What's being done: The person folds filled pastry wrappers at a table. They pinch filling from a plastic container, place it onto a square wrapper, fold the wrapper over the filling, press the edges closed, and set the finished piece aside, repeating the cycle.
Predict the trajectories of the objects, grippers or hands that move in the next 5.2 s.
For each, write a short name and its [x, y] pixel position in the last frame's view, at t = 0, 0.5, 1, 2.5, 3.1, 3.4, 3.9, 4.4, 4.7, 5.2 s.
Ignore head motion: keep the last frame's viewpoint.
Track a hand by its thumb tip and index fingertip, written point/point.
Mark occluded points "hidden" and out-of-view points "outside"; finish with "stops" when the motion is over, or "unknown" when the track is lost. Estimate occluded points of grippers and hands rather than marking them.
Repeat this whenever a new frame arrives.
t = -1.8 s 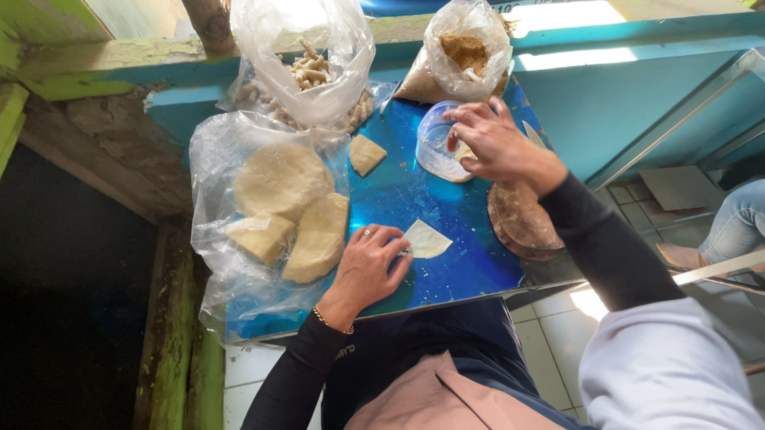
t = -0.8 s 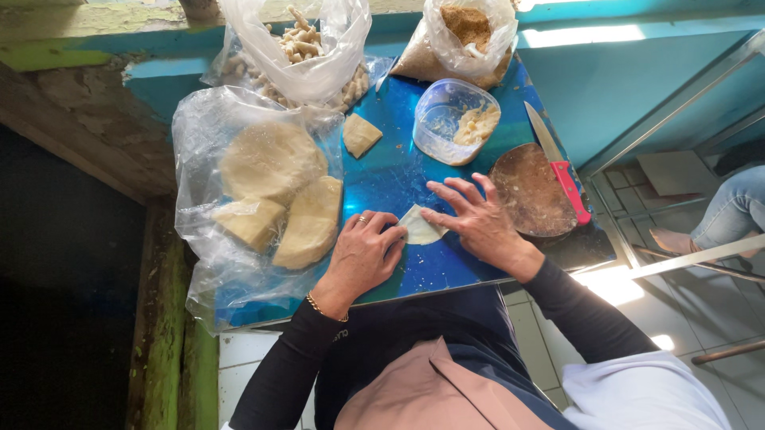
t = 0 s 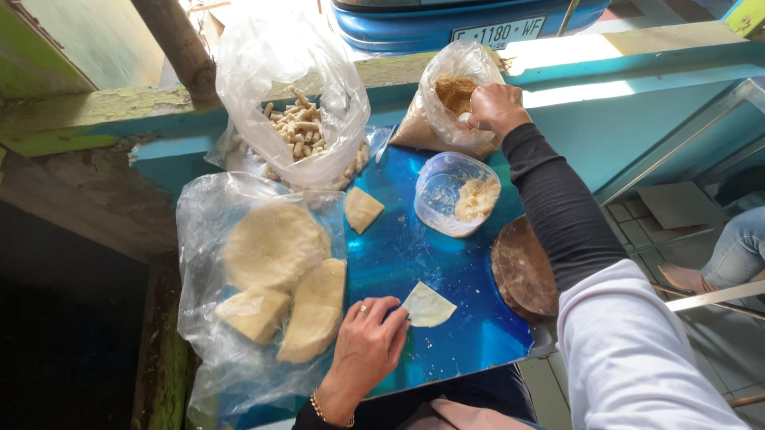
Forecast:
small white plastic spoon: [465, 118] [465, 115] [470, 122] [437, 283] [438, 293] [438, 297] [453, 262] [461, 172] [466, 119] [466, 119]
left hand: [404, 326]/[403, 312] [403, 334]/[402, 318] [401, 332]/[401, 317] [403, 308]/[411, 290] [407, 313]/[420, 297] [392, 301]/[402, 288] [403, 308]/[412, 290] [400, 317]/[396, 304] [393, 307]/[391, 304] [393, 297]/[390, 285]
right hand: [470, 126]/[479, 117] [470, 110]/[469, 110] [472, 104]/[465, 107] [463, 275]/[453, 271] [465, 289]/[453, 284] [472, 300]/[454, 293] [485, 253]/[476, 246] [482, 103]/[466, 96] [451, 286]/[455, 279] [439, 290]/[441, 280]

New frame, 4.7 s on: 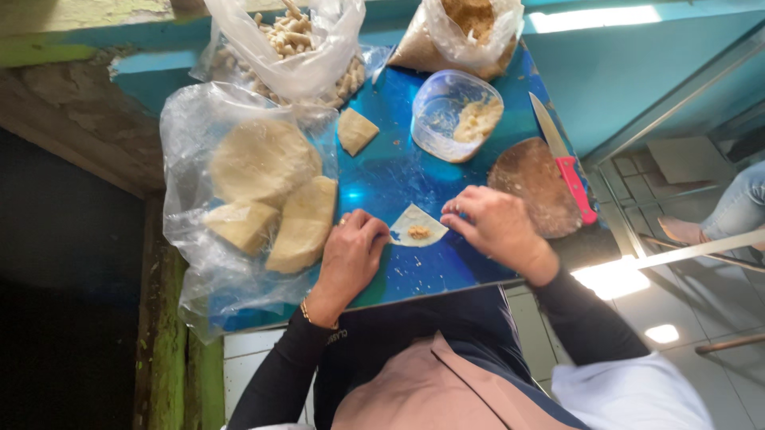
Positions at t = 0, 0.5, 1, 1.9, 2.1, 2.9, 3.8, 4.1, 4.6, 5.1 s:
left hand: [386, 238]/[383, 235] [386, 229]/[384, 217] [389, 221]/[388, 218] [399, 220]/[389, 208] [408, 219]/[398, 206] [406, 223]/[403, 218] [401, 219]/[399, 213] [410, 233]/[407, 228] [404, 223]/[404, 223] [415, 228]/[421, 223]
right hand: [444, 218]/[449, 211] [433, 223]/[436, 214] [432, 225]/[429, 210] [424, 227]/[422, 218] [423, 229]/[419, 219] [421, 229]/[420, 221] [412, 226]/[415, 220] [412, 225]/[418, 219] [416, 232]/[420, 227] [480, 135]/[472, 127]

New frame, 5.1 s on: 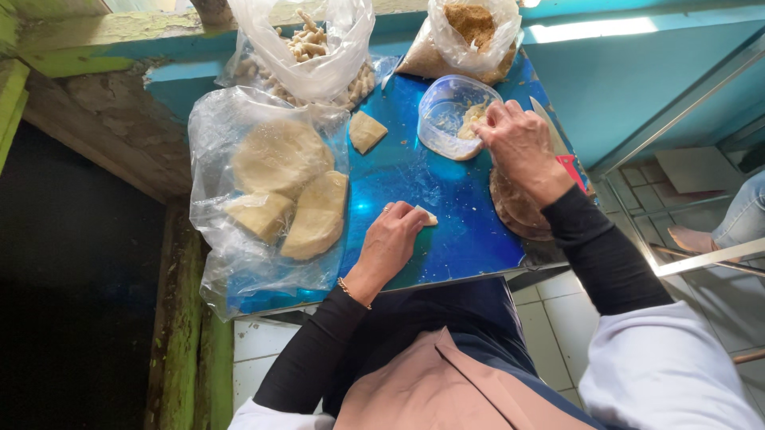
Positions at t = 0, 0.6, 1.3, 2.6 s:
left hand: [421, 225]/[428, 219] [416, 228]/[423, 224] [417, 228]/[422, 225] [414, 215]/[409, 208]
right hand: [484, 137]/[477, 130] [491, 131]/[490, 129] [452, 216]/[420, 209] [424, 224]/[426, 214]

